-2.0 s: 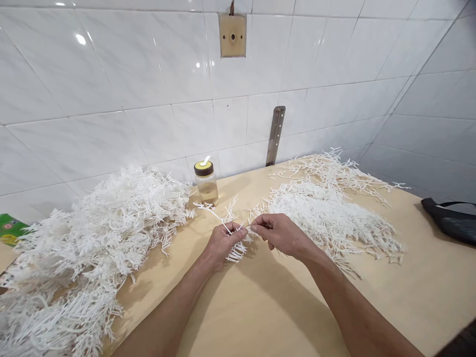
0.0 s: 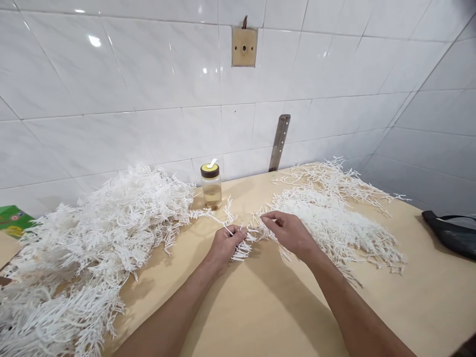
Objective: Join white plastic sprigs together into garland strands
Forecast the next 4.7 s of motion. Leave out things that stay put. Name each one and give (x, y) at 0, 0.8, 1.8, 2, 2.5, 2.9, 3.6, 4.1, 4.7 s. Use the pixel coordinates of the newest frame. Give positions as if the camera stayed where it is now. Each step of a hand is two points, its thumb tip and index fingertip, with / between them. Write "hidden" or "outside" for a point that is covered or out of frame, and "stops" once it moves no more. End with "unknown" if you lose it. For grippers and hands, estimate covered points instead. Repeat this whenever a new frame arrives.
right hand: (267, 221)/(265, 221) (256, 232)/(256, 237) (250, 233)/(249, 238) (251, 234)/(250, 239) (254, 236)/(252, 240) (260, 235)/(258, 241) (251, 236)/(251, 244) (249, 241)/(249, 247) (260, 228)/(258, 228)

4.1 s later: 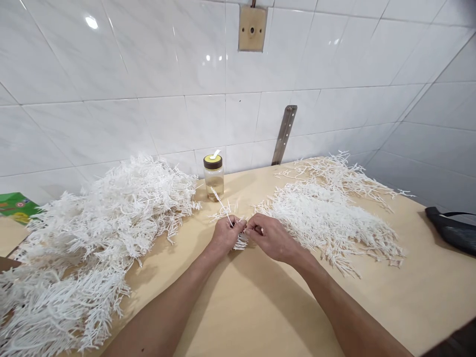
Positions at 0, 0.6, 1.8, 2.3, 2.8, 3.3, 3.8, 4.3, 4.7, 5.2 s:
left hand: (247, 220)/(241, 229) (247, 218)/(243, 228) (236, 206)/(246, 215) (237, 207)/(244, 209) (252, 220)/(242, 213) (254, 224)/(249, 229) (258, 230)/(251, 232) (260, 231)/(252, 235) (258, 230)/(249, 236) (259, 234)/(249, 239)
right hand: (250, 231)/(250, 237) (262, 219)/(259, 219) (259, 221)/(259, 228) (249, 227)/(259, 236) (255, 217)/(258, 226) (258, 218)/(258, 225) (259, 220)/(259, 228) (258, 224)/(257, 230) (258, 227)/(258, 234) (270, 219)/(267, 225)

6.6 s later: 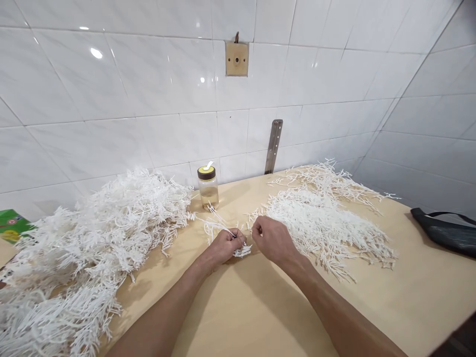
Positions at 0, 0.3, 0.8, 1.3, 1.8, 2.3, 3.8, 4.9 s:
left hand: (250, 240)/(241, 245) (247, 231)/(241, 239) (245, 228)/(243, 230) (241, 229)/(238, 223) (244, 229)/(241, 235) (253, 239)/(245, 246) (256, 239)/(245, 245) (246, 234)/(238, 243)
right hand: (260, 230)/(258, 234) (253, 229)/(253, 231) (247, 234)/(252, 241) (246, 243)/(248, 244) (248, 229)/(247, 233) (253, 236)/(255, 242) (276, 223)/(274, 221) (253, 246)/(252, 254)

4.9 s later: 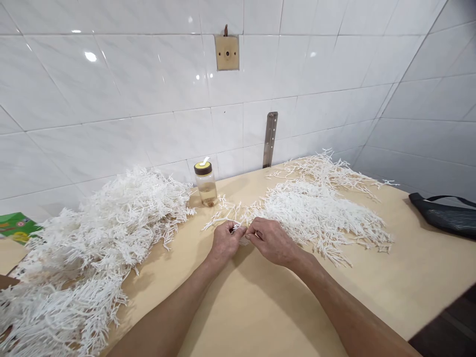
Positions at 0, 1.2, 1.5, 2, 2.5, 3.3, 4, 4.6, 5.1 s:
white plastic branching sprig: (233, 220) (230, 220) (230, 218) (225, 217) (224, 216) (223, 213) (228, 215) stops
left hand: (244, 226)/(236, 235) (244, 224)/(234, 235) (246, 225)/(235, 236) (239, 222)/(229, 231) (239, 220)/(232, 231) (237, 218)/(228, 227) (240, 219)/(233, 230) (242, 223)/(233, 232) (244, 224)/(241, 233)
right hand: (250, 236)/(249, 244) (249, 228)/(249, 235) (249, 230)/(248, 235) (240, 239)/(241, 246) (260, 222)/(258, 220) (233, 257)/(234, 264) (244, 232)/(243, 238) (255, 225)/(255, 229) (261, 211)/(253, 207)

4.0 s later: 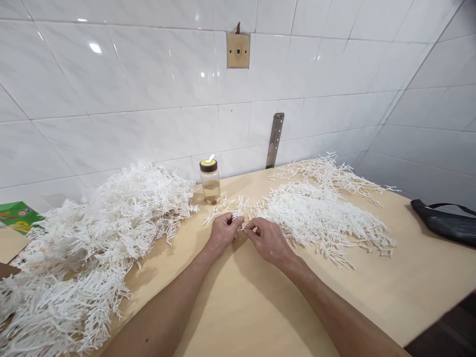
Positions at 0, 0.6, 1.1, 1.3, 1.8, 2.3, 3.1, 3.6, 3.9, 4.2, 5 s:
left hand: (245, 217)/(237, 228) (246, 221)/(237, 230) (249, 222)/(246, 231) (246, 218)/(244, 223) (239, 215)/(238, 215) (240, 215)/(234, 221) (241, 223)/(238, 224) (245, 225)/(238, 230) (245, 226)/(240, 230) (242, 221)/(235, 220) (241, 218)/(243, 216)
right hand: (248, 230)/(247, 236) (260, 224)/(259, 228) (267, 209)/(259, 205) (249, 212)/(242, 212) (242, 219)/(242, 224) (243, 221)/(244, 225) (246, 218)/(246, 222) (248, 220)/(245, 224) (266, 213)/(261, 216) (276, 201)/(278, 205) (245, 216)/(250, 227)

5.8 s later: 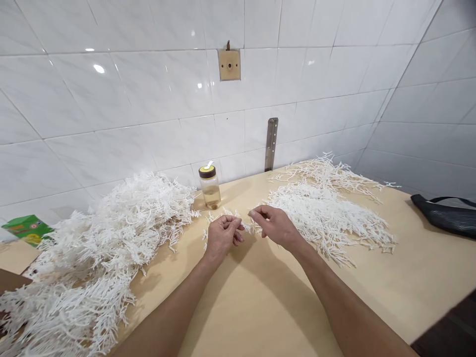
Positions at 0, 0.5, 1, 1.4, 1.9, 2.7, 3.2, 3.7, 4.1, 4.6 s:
white plastic branching sprig: (228, 223) (231, 227) (237, 256) (243, 254) (247, 249) (249, 251) (250, 255) (250, 255) (249, 252) (249, 249)
left hand: (242, 218)/(240, 224) (238, 216)/(238, 220) (243, 219)/(243, 222) (240, 219)/(238, 226) (242, 220)/(242, 227) (238, 220)/(239, 226) (245, 226)/(245, 230) (245, 225)/(246, 230) (242, 223)/(243, 231) (241, 222)/(237, 235)
right hand: (251, 215)/(253, 222) (244, 227)/(243, 225) (249, 217)/(251, 225) (247, 222)/(250, 225) (251, 220)/(249, 225) (249, 222)/(247, 224) (250, 222)/(248, 223) (249, 221)/(247, 223) (249, 222)/(247, 224) (274, 211)/(273, 210)

